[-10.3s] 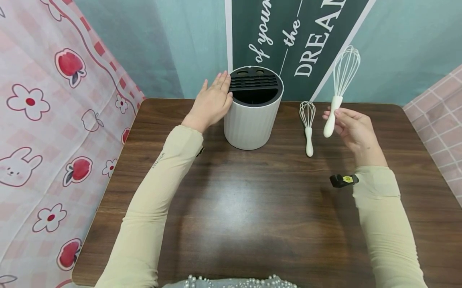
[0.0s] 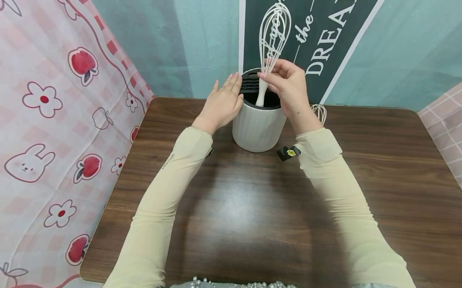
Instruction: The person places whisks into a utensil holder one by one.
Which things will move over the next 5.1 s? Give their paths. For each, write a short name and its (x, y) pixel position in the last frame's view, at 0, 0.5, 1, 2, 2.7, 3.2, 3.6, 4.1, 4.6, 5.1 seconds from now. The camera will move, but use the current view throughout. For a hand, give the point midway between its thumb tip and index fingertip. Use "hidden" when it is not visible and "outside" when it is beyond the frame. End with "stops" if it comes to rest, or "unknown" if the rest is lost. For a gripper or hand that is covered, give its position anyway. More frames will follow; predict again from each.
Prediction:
white wire whisk: (265, 74) (262, 77) (258, 82) (255, 96) stops
right hand: (267, 65) (264, 67) (260, 70) (262, 70) (283, 65) (288, 67) (291, 73) (297, 86) (303, 97) (315, 92)

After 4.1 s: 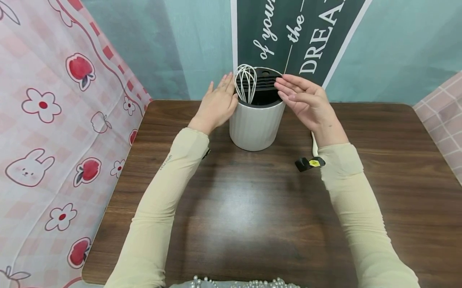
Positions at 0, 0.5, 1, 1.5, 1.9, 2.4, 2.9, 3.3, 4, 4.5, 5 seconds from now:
right hand: (291, 83) (297, 94) (309, 88) (320, 86) (324, 90) (328, 97) (330, 106) (332, 112) (335, 121) (329, 125) (325, 130)

